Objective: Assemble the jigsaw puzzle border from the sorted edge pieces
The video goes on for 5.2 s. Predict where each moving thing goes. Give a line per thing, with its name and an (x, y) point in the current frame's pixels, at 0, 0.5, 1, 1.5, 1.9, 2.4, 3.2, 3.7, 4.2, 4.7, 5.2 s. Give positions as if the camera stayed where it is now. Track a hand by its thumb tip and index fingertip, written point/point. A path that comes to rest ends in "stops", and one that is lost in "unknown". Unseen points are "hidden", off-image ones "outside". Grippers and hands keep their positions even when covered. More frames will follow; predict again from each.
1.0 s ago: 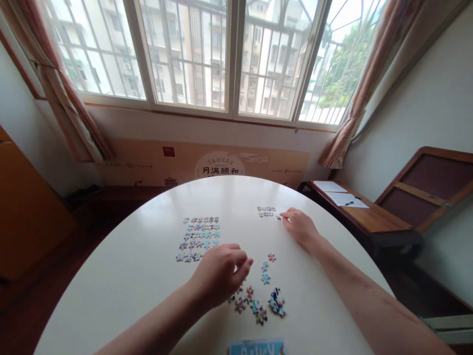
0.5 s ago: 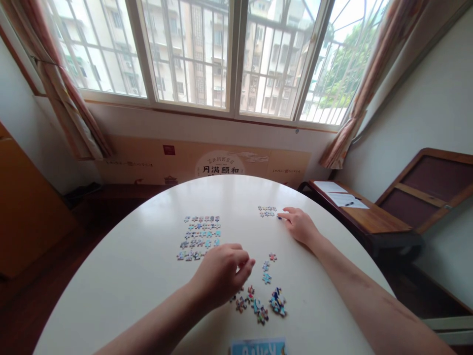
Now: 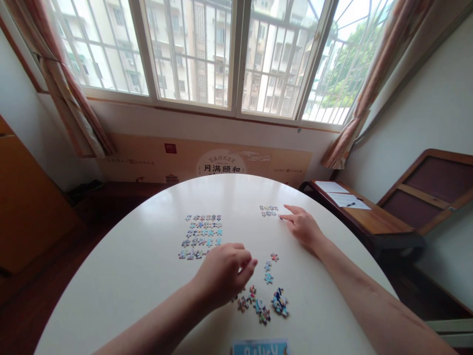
pink puzzle piece: (275, 257) (275, 257) (275, 257) (275, 257) (274, 258) (269, 227) (265, 221) stops
pale orange puzzle piece: hidden hidden hidden hidden hidden hidden hidden (244, 266) (246, 261) (251, 256) (277, 225)
left hand: (253, 260)/(241, 277) (253, 261)/(242, 278) (253, 261)/(242, 278) (251, 257)/(241, 273) (249, 256)/(238, 272) (253, 261)/(242, 278) (252, 259)/(241, 275) (243, 249)/(235, 263) (240, 266)/(245, 273) (235, 252)/(245, 254) (239, 258)/(249, 260)
right hand: (289, 220)/(280, 217) (286, 221)/(278, 216) (288, 221)/(278, 213) (286, 221)/(277, 218) (279, 262)/(275, 260) (272, 228)/(268, 229) (271, 223)/(264, 222) (275, 222)/(267, 219) (269, 250)/(258, 258) (259, 260)/(250, 261) (282, 227)/(277, 229)

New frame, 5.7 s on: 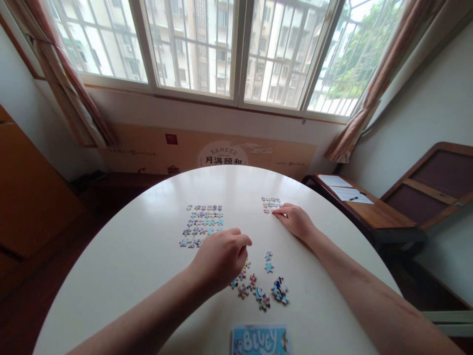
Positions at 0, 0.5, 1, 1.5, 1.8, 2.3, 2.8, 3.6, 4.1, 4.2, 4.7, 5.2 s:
light blue patterned puzzle piece: (268, 255) (268, 255) (268, 255) (281, 228) (281, 217) (278, 213) stops
light blue puzzle piece: (269, 267) (269, 267) (269, 267) (269, 267) (269, 267) (269, 267) (269, 267) (270, 264) (288, 216) (285, 214) stops
yellowish puzzle piece: (247, 264) (247, 264) (247, 264) (247, 264) (247, 264) (247, 264) (247, 264) (247, 264) (254, 248) stops
left hand: (241, 246)/(250, 249) (240, 248)/(251, 250) (241, 249)/(250, 251) (239, 249)/(249, 252) (240, 249)/(250, 251) (241, 249)/(250, 252) (242, 249)/(250, 252) (239, 254)/(239, 266) (243, 262)/(252, 255) (244, 263)/(254, 255) (241, 260)/(252, 256) (241, 259)/(252, 257)
right hand: (277, 214)/(272, 214) (276, 214)/(271, 214) (272, 241)/(269, 239) (282, 228)/(277, 232) (284, 216)/(280, 218) (282, 214)/(279, 215) (281, 212)/(276, 212) (275, 265)/(270, 263) (290, 217)/(286, 217) (289, 215)/(284, 216) (287, 212)/(283, 213) (289, 207)/(285, 207)

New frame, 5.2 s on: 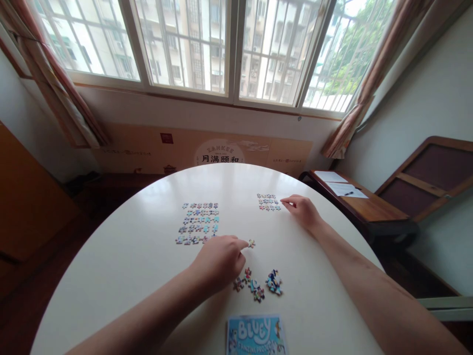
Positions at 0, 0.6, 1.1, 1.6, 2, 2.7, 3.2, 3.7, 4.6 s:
yellowish puzzle piece: (252, 244) (253, 243) (263, 217) stops
multicolored puzzle piece: (238, 269) (238, 269) (238, 269) (238, 269) (238, 269) (238, 269) (263, 240) (273, 216) (270, 214)
left hand: (237, 255)/(248, 253) (238, 256)/(247, 257) (235, 253)/(244, 256) (234, 246)/(245, 247) (228, 247)/(234, 252) (229, 259)/(246, 261) (227, 266)/(238, 275) (226, 267)/(236, 278) (222, 272)/(236, 284)
right hand: (284, 203)/(280, 203) (259, 245)/(254, 245) (269, 218)/(264, 219) (269, 215)/(264, 216) (270, 214)/(265, 214) (256, 249)/(251, 248) (272, 239)/(264, 243) (278, 216)/(271, 218) (275, 212)/(270, 213)

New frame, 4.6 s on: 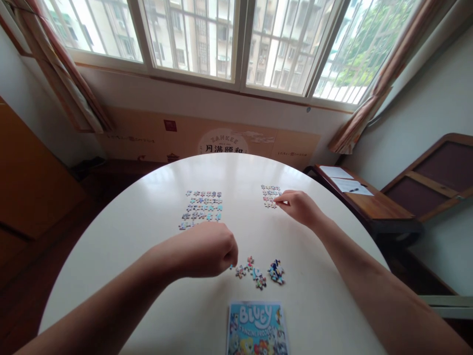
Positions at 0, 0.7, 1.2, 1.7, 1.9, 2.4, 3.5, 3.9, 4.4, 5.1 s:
bright blue puzzle piece: (231, 266) (253, 238) (256, 237) (281, 209) stops
pink and tan puzzle piece: (241, 271) (241, 271) (241, 271) (241, 271) (241, 271) (241, 271) (241, 271) (241, 271) (240, 258) (241, 251)
left hand: (224, 258)/(236, 270) (230, 249)/(242, 247) (232, 253)/(230, 261) (229, 250)/(228, 258) (229, 250)/(227, 258) (228, 251)/(227, 260) (228, 252)/(228, 260) (230, 253)/(230, 262) (235, 261)/(236, 261) (238, 252)/(236, 251)
right hand: (278, 203)/(273, 204) (265, 223)/(260, 226) (264, 243)/(258, 246) (286, 211)/(279, 211) (285, 209)/(278, 209) (283, 205)/(277, 205) (282, 207)/(277, 210) (285, 207)/(279, 206) (266, 258)/(249, 264) (271, 257)/(249, 266)

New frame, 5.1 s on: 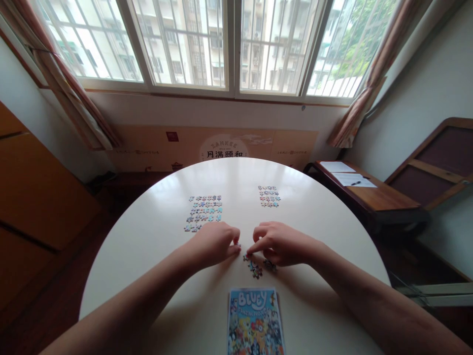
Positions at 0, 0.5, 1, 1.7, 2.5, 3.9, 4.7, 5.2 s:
pink and tan puzzle piece: (239, 247) (238, 247) (238, 247) (238, 246) (248, 233) (265, 210) stops
red and blue puzzle piece: (247, 257) (283, 219) (285, 204) (281, 204) stops
teal and cream puzzle piece: (253, 266) (253, 266) (253, 266) (253, 266) (253, 266) (254, 266) (275, 217) (272, 211)
left hand: (237, 248)/(235, 247) (236, 249)/(235, 248) (234, 248)/(235, 248) (233, 247)/(235, 248) (240, 244)/(236, 249) (240, 254)/(232, 260) stops
right hand: (266, 251)/(247, 260) (286, 219)/(286, 221) (287, 204)/(281, 205) (285, 204)/(281, 203) (254, 243)/(247, 242) (265, 262)/(256, 266) (277, 217)/(273, 218) (275, 212)/(272, 211)

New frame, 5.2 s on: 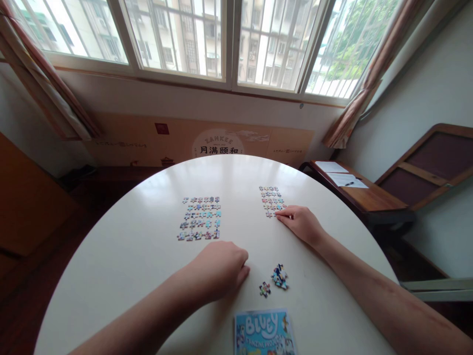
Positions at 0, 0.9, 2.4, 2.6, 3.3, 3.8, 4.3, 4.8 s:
dark multicolored puzzle piece: (265, 289) (266, 289) (259, 259) (259, 257) (259, 258) (265, 248) (275, 245) (285, 244)
blue and white puzzle piece: hidden (280, 277) (285, 227) (286, 221) (283, 215) stops
left hand: (245, 269)/(234, 276) (261, 290)/(245, 286) (255, 263)/(256, 270) (254, 262)/(255, 269) (255, 264)/(254, 272) (262, 273)/(264, 252) (256, 268)/(256, 270) (257, 270)/(257, 269)
right hand: (279, 217)/(275, 215) (290, 290)/(272, 281) (289, 231)/(285, 231) (290, 223)/(286, 224) (286, 216)/(282, 218) (283, 229)/(277, 230) (280, 248)/(275, 249) (291, 248)/(280, 246)

